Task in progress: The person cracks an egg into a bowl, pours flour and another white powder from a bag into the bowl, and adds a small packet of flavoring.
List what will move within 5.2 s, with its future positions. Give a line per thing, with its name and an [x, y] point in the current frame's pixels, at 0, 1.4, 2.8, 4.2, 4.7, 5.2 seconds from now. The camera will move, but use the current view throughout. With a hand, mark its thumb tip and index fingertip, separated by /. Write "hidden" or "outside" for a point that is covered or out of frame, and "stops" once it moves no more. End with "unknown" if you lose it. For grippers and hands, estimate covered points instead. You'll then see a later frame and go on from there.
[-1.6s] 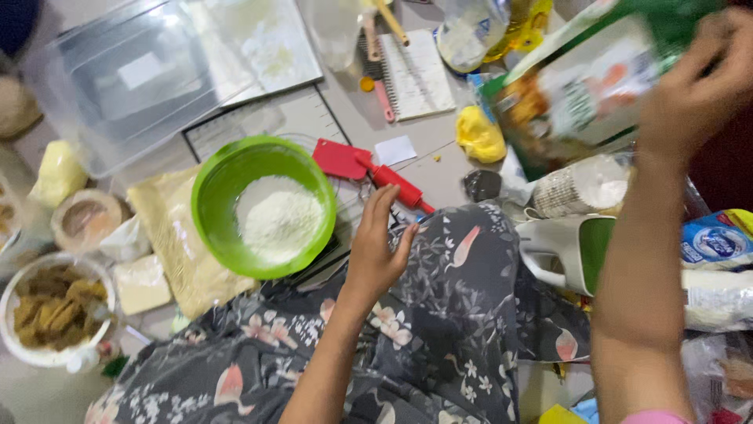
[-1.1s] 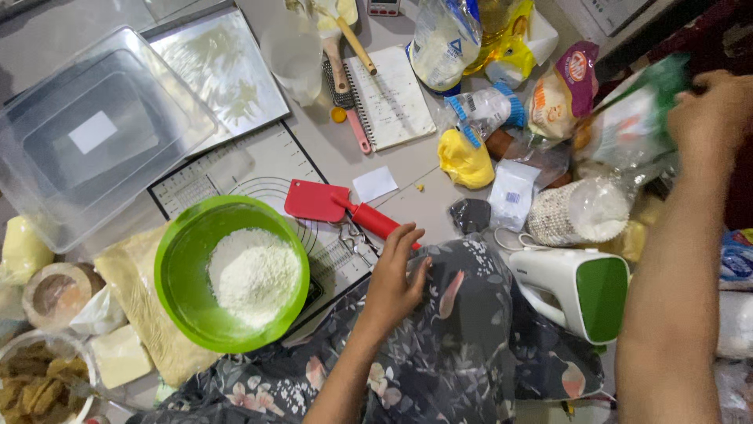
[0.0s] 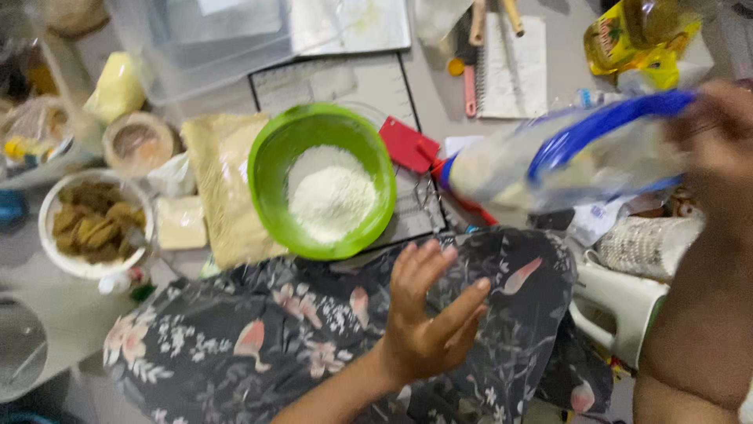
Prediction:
clear flour bag with blue trim: [565, 155] [401, 249] [397, 272] [372, 275] [404, 265] [409, 263]
left hand: [476, 310]/[482, 289] [401, 277]/[403, 225] [427, 318]/[425, 261] [397, 291]/[397, 236] [423, 314]/[428, 259] [418, 315]/[424, 261]
right hand: [702, 121]/[685, 122] [414, 248]/[411, 234] [422, 261]/[419, 247] [422, 277]/[423, 274] [428, 268]/[428, 264] [433, 256]/[437, 253]

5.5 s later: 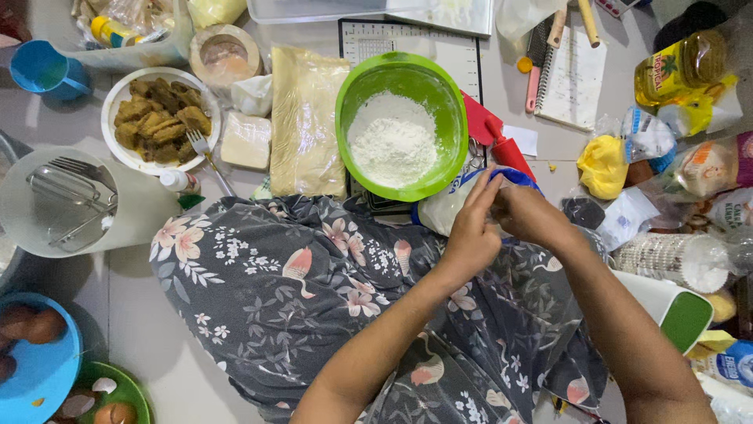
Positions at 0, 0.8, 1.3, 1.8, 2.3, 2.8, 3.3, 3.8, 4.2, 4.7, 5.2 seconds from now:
clear flour bag with blue trim: [471, 200] [473, 212] [475, 208] [490, 217] [486, 205] [485, 212] [473, 210] [472, 207] [474, 210] [516, 214] [554, 199]
flour-coated spoon: hidden [498, 103] hidden hidden hidden [461, 122] [435, 122] [418, 122] [425, 128] [435, 136] hidden
left hand: [485, 229]/[501, 176] [473, 234]/[491, 181] [489, 238]/[507, 186] [502, 251]/[523, 199] [489, 235]/[511, 183] [485, 236]/[504, 183] [485, 232]/[500, 182] [479, 233]/[488, 181] [485, 236]/[499, 189] [500, 249]/[521, 207] [542, 226]/[569, 171]
right hand: [489, 221]/[491, 218] [509, 119]/[510, 118] [484, 231]/[479, 222] [484, 231]/[482, 219] [483, 226]/[482, 214] [488, 124]/[477, 123] [434, 148]/[428, 146] [422, 156]/[414, 137] [435, 136]/[432, 136] [440, 147]/[440, 151] [573, 194]/[569, 187]

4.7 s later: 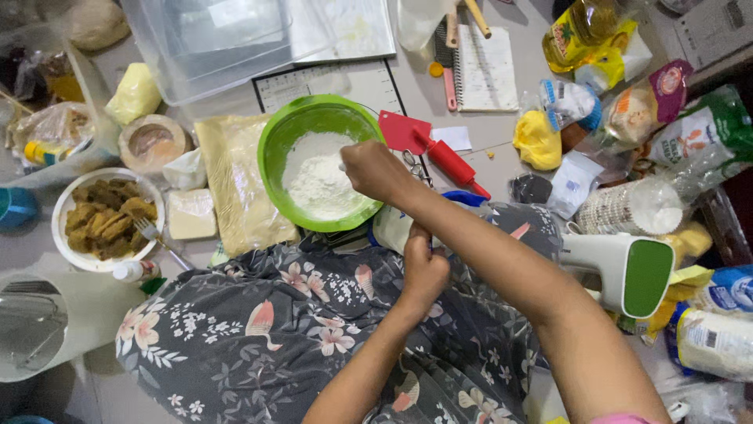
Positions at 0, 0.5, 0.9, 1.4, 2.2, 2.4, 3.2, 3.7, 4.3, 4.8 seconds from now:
clear flour bag with blue trim: [418, 221] [435, 210] [557, 86] [578, 24] [545, 40] stops
left hand: [435, 253]/[441, 209] [455, 224]/[460, 168] [481, 148]/[483, 92] [431, 207]/[440, 179] [314, 186]/[301, 165] [346, 195]/[327, 160] [333, 198]/[317, 167] [327, 202]/[316, 217] [319, 205]/[322, 185] [274, 221]/[269, 213]
right hand: [352, 174]/[353, 178] [488, 182]/[485, 176] [624, 38]/[618, 31] [634, 42]/[638, 36] [302, 197]/[293, 178] [346, 160]/[328, 155] [339, 166]/[315, 160] [340, 176]/[338, 181] [313, 160]/[319, 144] [365, 170]/[361, 162]

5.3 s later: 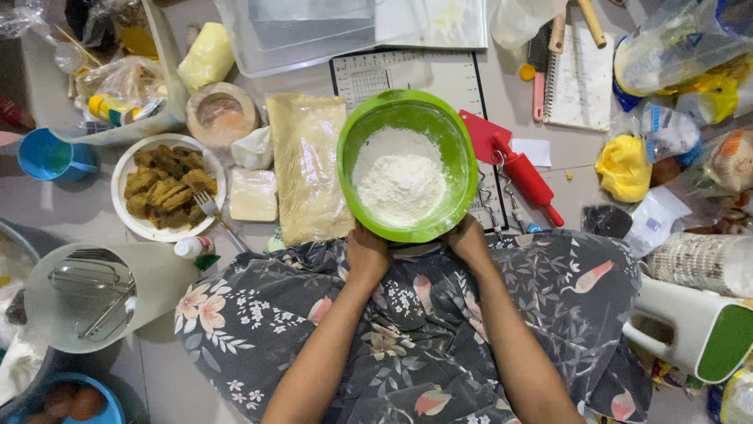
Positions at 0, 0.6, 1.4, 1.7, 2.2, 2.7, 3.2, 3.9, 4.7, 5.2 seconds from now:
green mixing bowl with flour: [407, 166] [410, 151] [426, 143] stops
plastic bag of black ingredient: hidden hidden [83, 15] [83, 15] [83, 15] [83, 15] [83, 15] [83, 15] [91, 66] [52, 63]
crumpled clear bag of sachets: [127, 82] [127, 82] [127, 82] [127, 82] [104, 76] [156, 97] [101, 54] [115, 100] [109, 102] [109, 102]
left hand: [385, 250]/[378, 228] [370, 227]/[369, 215] [239, 174]/[226, 159] [211, 153]/[199, 140] [168, 126]/[128, 98] [165, 121]/[132, 98] stops
right hand: [445, 229]/[448, 221] [441, 225]/[448, 220] [446, 176]/[446, 169] [268, 148]/[263, 140] [122, 98]/[75, 54] [159, 121]/[144, 99] [98, 60]/[98, 33] [128, 95]/[129, 88] [129, 72]/[114, 72] [69, 52]/[98, 53]

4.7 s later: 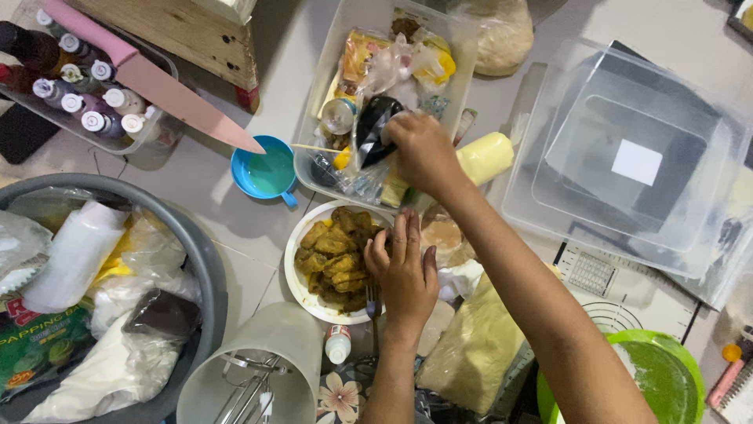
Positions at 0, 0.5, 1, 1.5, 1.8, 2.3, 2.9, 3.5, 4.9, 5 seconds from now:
yellow and brown sachet: hidden hidden hidden [372, 70] [364, 61] [413, 57] [454, 143] [527, 294] outside outside
yellow packet in clear wrap: [433, 61] [433, 61] [433, 61] [433, 61] [433, 61] [392, 70] [362, 77] [387, 62] stops
left hand: [430, 246]/[415, 213] [429, 248]/[414, 214] [427, 251]/[410, 217] [429, 251]/[412, 218] [425, 254]/[413, 220] [425, 254]/[412, 220] [427, 254]/[417, 220] [458, 296]/[458, 272] outside outside
right hand: [402, 147]/[389, 140] [353, 83]/[372, 91] [368, 113]/[383, 61] [373, 95]/[384, 66] [384, 71]/[401, 41] [419, 64]/[427, 78] [370, 100]/[372, 99] [563, 299]/[580, 279] outside outside

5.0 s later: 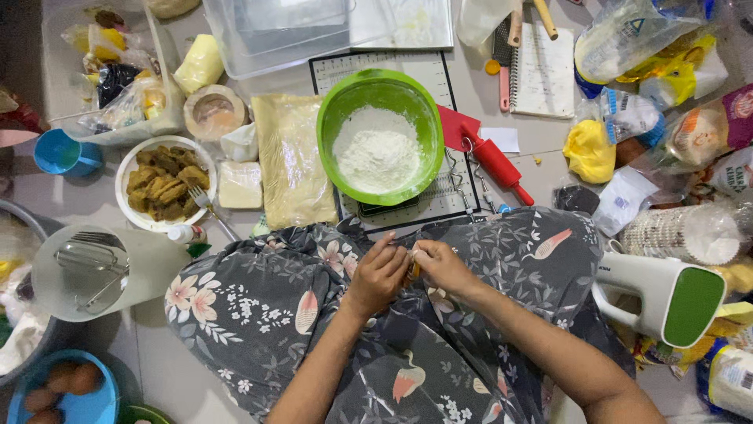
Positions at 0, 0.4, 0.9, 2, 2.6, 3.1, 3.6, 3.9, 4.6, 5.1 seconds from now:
yellow and brown sachet: [413, 266] [400, 288] [399, 281] [385, 267] [384, 268] [389, 273] [401, 275] [407, 281] [409, 284] [417, 287]
small knife with blue handle: hidden hidden hidden [503, 186] [503, 186] [496, 180] [464, 221] [421, 263] [439, 262] [441, 253]
red rolling pin: [497, 164] [497, 164] [495, 159] [518, 127] stops
left hand: [410, 256]/[409, 256] [419, 283]/[413, 266] [408, 266]/[408, 264] [397, 250]/[396, 249] [393, 250]/[396, 250] [400, 254]/[401, 252] [413, 256]/[412, 253] [421, 268]/[413, 254] [416, 276]/[412, 267] [437, 273]/[435, 267]
right hand: [413, 252]/[416, 261] [416, 260]/[423, 271] [500, 189]/[500, 184] [411, 174]/[417, 166] [416, 172]/[421, 164] [512, 193]/[516, 182] [471, 216]/[460, 206] [443, 257]/[430, 249] [444, 253]/[435, 243] [443, 247]/[436, 237]

